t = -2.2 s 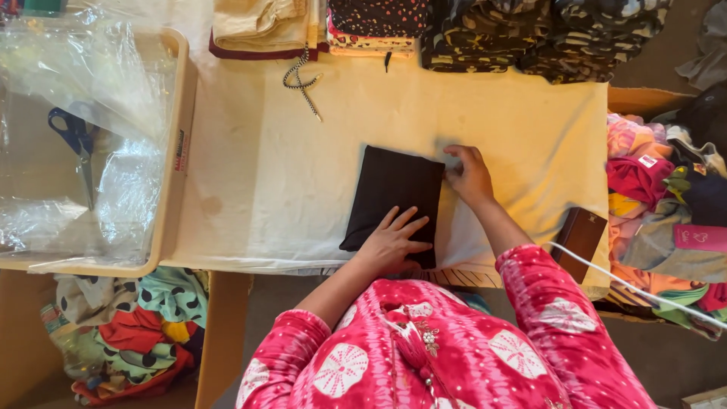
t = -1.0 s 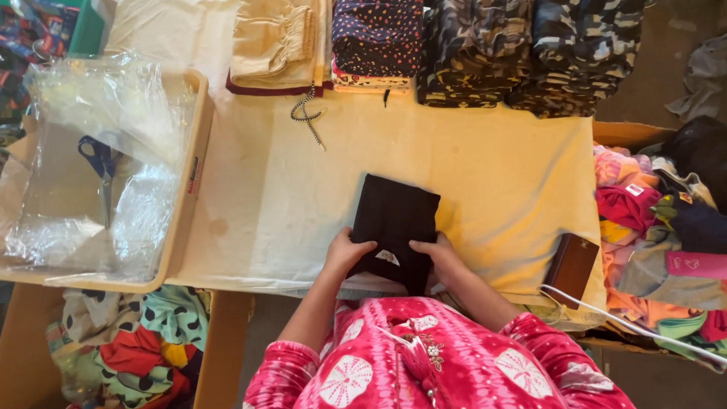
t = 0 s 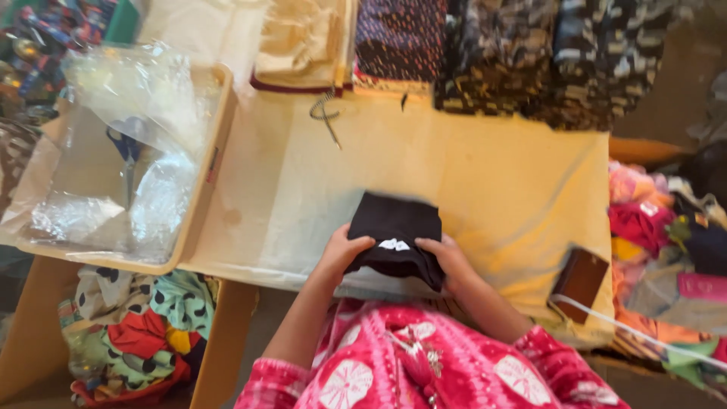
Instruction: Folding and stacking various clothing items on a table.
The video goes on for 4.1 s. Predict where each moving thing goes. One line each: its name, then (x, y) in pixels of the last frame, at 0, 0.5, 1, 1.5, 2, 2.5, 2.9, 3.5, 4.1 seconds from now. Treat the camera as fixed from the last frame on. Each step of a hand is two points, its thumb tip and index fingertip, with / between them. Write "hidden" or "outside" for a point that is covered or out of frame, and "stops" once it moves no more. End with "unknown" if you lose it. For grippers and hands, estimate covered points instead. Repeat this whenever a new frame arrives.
folded black garment with white logo: (394, 236) (304, 94) (297, 20) (268, 6) stops
navy T-shirt with script lettering: (707, 244) (707, 244) (707, 244) (707, 244) (707, 244) (707, 244) (707, 244) (723, 231) outside
left hand: (371, 241)/(369, 230) (282, 99)/(279, 82) (268, 59)/(261, 45) (246, 115)/(233, 99) (309, 236)/(304, 219) (366, 241)/(370, 228) (365, 261)/(364, 246) (372, 258)/(372, 244) (384, 250)/(389, 238)
right hand: (419, 240)/(414, 231) (334, 97)/(329, 85) (321, 52)/(334, 37) (317, 104)/(323, 85) (410, 249)/(407, 227) (663, 266)/(669, 263) (692, 175)/(706, 163) (632, 197)/(656, 186) outside

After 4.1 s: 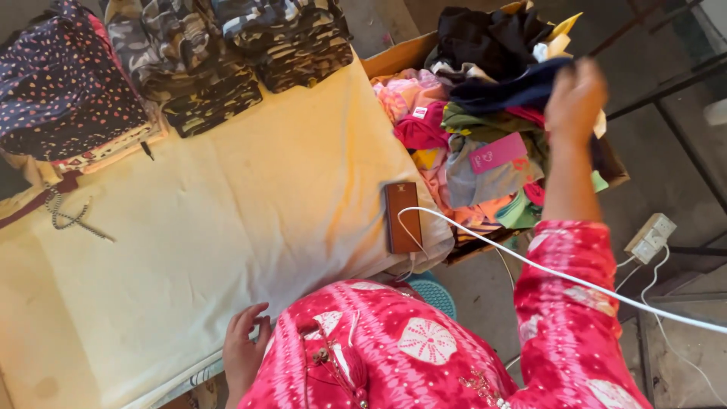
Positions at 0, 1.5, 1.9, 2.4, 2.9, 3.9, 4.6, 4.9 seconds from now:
navy T-shirt with script lettering: (525, 91) (392, 310) (194, 313) (167, 279) (145, 290) (145, 290) (145, 296) (155, 285)
brown power bank: (403, 217) (403, 217) (403, 217) (403, 217) (403, 217) (379, 201) (303, 243) (303, 243)
left hand: (267, 321)/(264, 306) (269, 336)/(264, 299) (148, 318)/(149, 296) (40, 299)/(41, 291) (115, 300)/(76, 293) (184, 322)/(174, 307) (165, 326)/(159, 326) (171, 342)/(166, 340)
right hand: (568, 67)/(571, 65) (334, 360)/(316, 344) (180, 311)/(175, 274) (280, 227)/(284, 200) (421, 201)/(432, 184) (395, 220)/(402, 178) (260, 308)/(247, 276) (282, 229)/(283, 219)

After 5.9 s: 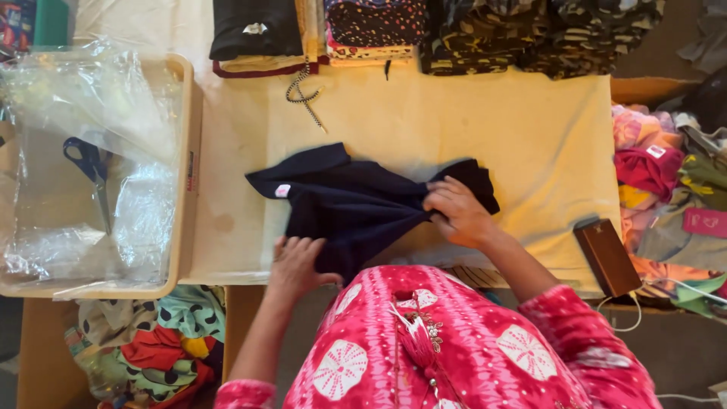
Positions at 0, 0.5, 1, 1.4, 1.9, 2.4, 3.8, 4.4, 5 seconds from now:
navy T-shirt with script lettering: (363, 208) (362, 201) (388, 14) (398, 45) (388, 161) (380, 141) (390, 160) (396, 158) (397, 155)
left hand: (337, 279)/(321, 240) (228, 197)/(237, 181) outside (154, 68)/(160, 42) (271, 243)/(284, 228) (267, 192)/(262, 194) (294, 218)/(274, 220) (275, 170)/(283, 168) (271, 217)/(254, 207)
right hand: (435, 219)/(430, 210) (486, 210)/(487, 190) outside (690, 63)/(678, 45) (534, 224)/(522, 216) (518, 162)/(522, 147) (463, 202)/(475, 177) stops

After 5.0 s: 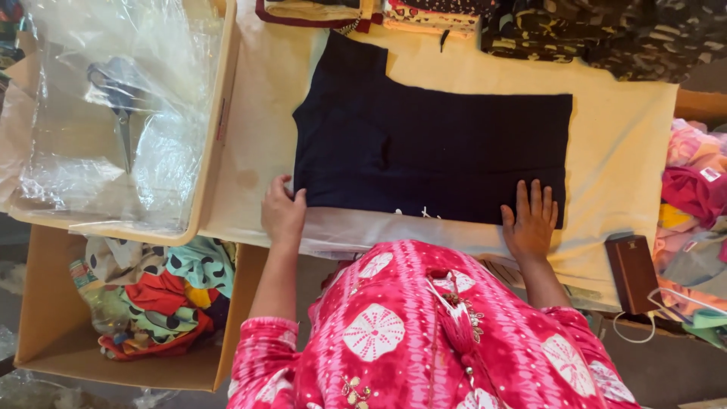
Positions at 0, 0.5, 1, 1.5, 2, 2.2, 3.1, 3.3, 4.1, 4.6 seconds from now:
left hand: (303, 191)/(287, 177) (312, 194)/(310, 175) (335, 205)/(330, 191) (340, 199)/(335, 183) (337, 199)/(332, 185) (335, 200)/(329, 187) (333, 208)/(327, 190) stops
right hand: (505, 206)/(522, 182) (511, 206)/(530, 181) (513, 204)/(532, 180) (522, 200)/(542, 176) (523, 199)/(542, 176) (519, 202)/(537, 179) (511, 197)/(529, 174) stops

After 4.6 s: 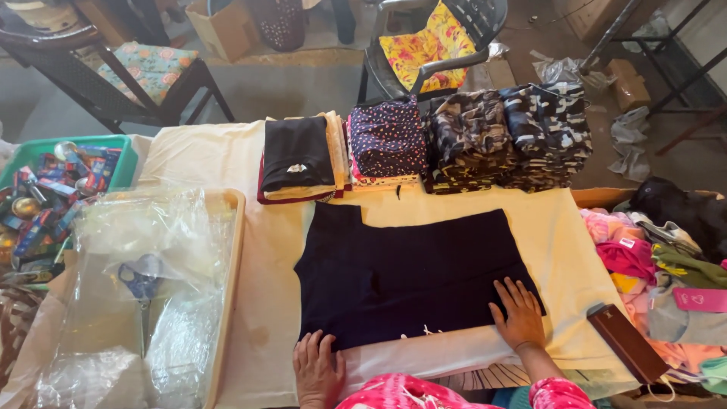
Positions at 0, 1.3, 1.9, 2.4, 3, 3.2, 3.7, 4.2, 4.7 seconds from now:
navy T-shirt with script lettering: (412, 278) (412, 278) (412, 278) (412, 278) (412, 278) (412, 278) (407, 295) (403, 316) (417, 315)
left hand: (339, 353)/(330, 337) (337, 361)/(331, 346) (333, 366)/(328, 351) (338, 358)/(332, 345) (326, 331)/(320, 331) (314, 273)/(308, 269) (331, 232)/(324, 232) (291, 329)/(308, 322) (311, 350)/(324, 347)
right hand: (492, 304)/(498, 281) (495, 311)/(499, 289) (492, 320)/(497, 296) (495, 310)/(499, 287) (503, 307)/(506, 292) (501, 275)/(503, 269) (478, 247)/(469, 226) (503, 296)/(500, 287) (531, 302)/(521, 297)

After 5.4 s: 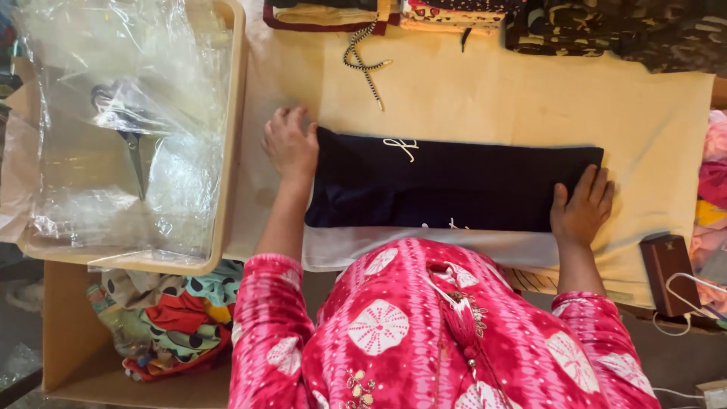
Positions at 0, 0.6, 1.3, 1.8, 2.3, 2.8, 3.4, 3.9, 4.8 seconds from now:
navy T-shirt with script lettering: (452, 184) (442, 186) (403, 179) (398, 183) (401, 184) (399, 186) (409, 182) (476, 174) (420, 174)
left hand: (315, 125)/(302, 110) (384, 183)/(364, 139) (410, 160)/(413, 158) (436, 175)/(422, 156) (418, 181)/(417, 146) (441, 210)/(428, 147) (404, 210)/(381, 161) (369, 192)/(364, 176) (389, 196)/(371, 160)
right hand: (559, 185)/(592, 166) (570, 185)/(583, 187) (455, 183)/(460, 160) (469, 190)/(486, 159) (459, 196)/(475, 160) (480, 185)/(510, 163) (497, 187)/(487, 182) (571, 184)/(563, 152) (467, 195)/(479, 179)

